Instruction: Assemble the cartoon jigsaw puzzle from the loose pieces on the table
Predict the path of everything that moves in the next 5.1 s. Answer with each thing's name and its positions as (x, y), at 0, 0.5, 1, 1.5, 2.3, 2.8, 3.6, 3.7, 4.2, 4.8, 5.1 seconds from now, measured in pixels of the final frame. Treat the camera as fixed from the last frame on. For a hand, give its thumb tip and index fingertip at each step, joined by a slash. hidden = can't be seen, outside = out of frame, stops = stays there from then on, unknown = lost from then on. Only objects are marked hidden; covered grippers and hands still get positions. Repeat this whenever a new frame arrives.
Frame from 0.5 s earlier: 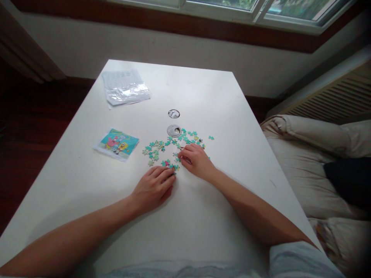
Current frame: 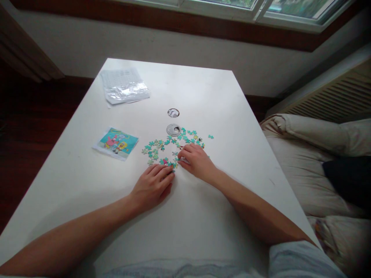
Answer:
right hand: (178, 161)/(179, 160) (176, 161)/(178, 163) (174, 163)/(171, 159) (175, 162)/(173, 158) (174, 162)/(175, 158) (175, 163)/(177, 162) (175, 165)/(177, 163) (175, 165)/(176, 163) (178, 157)/(178, 152) (178, 159)/(178, 156) (183, 155)/(177, 155)

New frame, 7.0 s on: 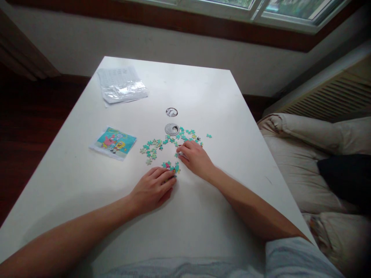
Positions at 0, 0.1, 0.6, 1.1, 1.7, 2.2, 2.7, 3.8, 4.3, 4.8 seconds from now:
pale teal puzzle piece: (177, 154) (178, 154) (173, 159) (173, 160) (172, 163) (172, 162) (177, 154) (175, 161) (173, 164) (172, 165)
left hand: (170, 188)/(177, 182) (171, 188)/(176, 182) (170, 188)/(176, 181) (170, 189)/(176, 182) (170, 189)/(176, 182) (170, 188)/(176, 182) (170, 189)/(176, 181) (171, 183)/(174, 168) stops
right hand: (179, 156)/(177, 154) (179, 156)/(177, 155) (176, 159)/(172, 154) (176, 161)/(173, 161) (177, 163)/(173, 165) (175, 163)/(172, 164) (182, 155)/(177, 157) (180, 167)/(174, 167) stops

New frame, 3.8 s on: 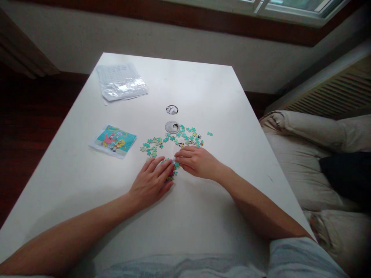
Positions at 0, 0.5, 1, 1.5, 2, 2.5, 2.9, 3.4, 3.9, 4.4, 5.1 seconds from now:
joined puzzle section, pink and teal: (172, 171) (172, 171) (172, 171) (172, 171) (176, 164) (174, 158) (172, 155) (170, 150) stops
teal puzzle piece: hidden hidden hidden hidden (194, 135) (189, 137) (187, 137) (179, 135) (166, 133) stops
left hand: (171, 182)/(174, 166) (170, 178)/(170, 164) (171, 179)/(172, 164) (169, 175)/(171, 161) (170, 179)/(175, 169) (174, 186)/(178, 165) (173, 184)/(176, 160) (173, 184)/(176, 160) (170, 172)/(175, 159) stops
right hand: (181, 165)/(175, 165) (180, 168)/(174, 167) (179, 167)/(173, 166) (176, 163)/(174, 162) (196, 135)/(194, 137) (191, 139)/(189, 142) (188, 139)/(186, 142) (181, 138)/(178, 138) (170, 134)/(165, 134) stops

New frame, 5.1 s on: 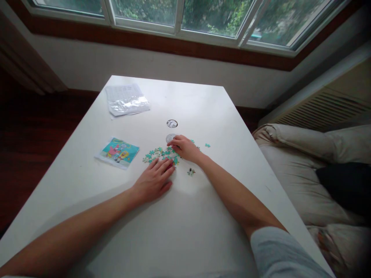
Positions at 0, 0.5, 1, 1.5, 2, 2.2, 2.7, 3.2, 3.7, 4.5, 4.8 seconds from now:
teal puzzle piece: (169, 146) (170, 148) (172, 147) (171, 152) (171, 152) (172, 152) (171, 152) (171, 154) (174, 153) (175, 158) (174, 159)
right hand: (173, 147)/(168, 147) (171, 151)/(170, 149) (176, 150)/(172, 148) (177, 152)/(171, 153) (176, 152)/(171, 153) (176, 152)/(172, 153) (176, 152)/(171, 154) (174, 157)/(171, 156) (175, 154)/(177, 153) (176, 160)/(181, 156) (174, 160)/(180, 156)

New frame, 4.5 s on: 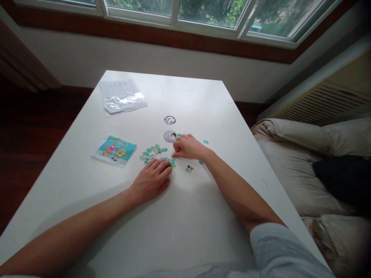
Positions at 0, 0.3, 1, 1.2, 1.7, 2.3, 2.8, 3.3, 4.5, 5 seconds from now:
right hand: (173, 157)/(179, 153) (172, 157)/(178, 153) (192, 173)/(191, 176) (186, 176)/(186, 174) (197, 161)/(192, 159) (197, 161)/(191, 161) (193, 163)/(193, 159) (192, 166)/(192, 164) (196, 166)/(196, 165) (192, 166)/(187, 161)

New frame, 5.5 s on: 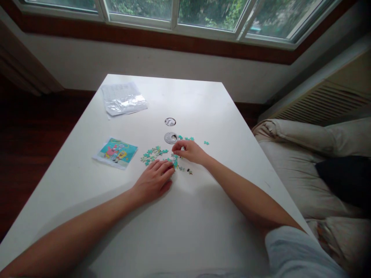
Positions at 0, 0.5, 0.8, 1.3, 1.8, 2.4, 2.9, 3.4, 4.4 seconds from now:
joined puzzle section, pink and teal: (171, 162) (171, 162) (171, 162) (171, 162) (171, 162) (171, 162) (171, 162) (172, 162) (176, 170)
left hand: (170, 181)/(176, 172) (171, 181)/(176, 172) (171, 181)/(176, 172) (170, 180)/(175, 171) (169, 179)/(175, 171) (169, 179)/(174, 171) (169, 180)/(175, 172) (170, 180)/(175, 173) (176, 192)/(180, 184)
right hand: (175, 153)/(173, 153) (172, 154)/(170, 155) (171, 154)/(171, 156) (175, 150)/(172, 152) (173, 160)/(172, 162) (179, 150)/(179, 152) (201, 144)/(200, 145) (208, 135)/(206, 135) (208, 133)/(206, 134)

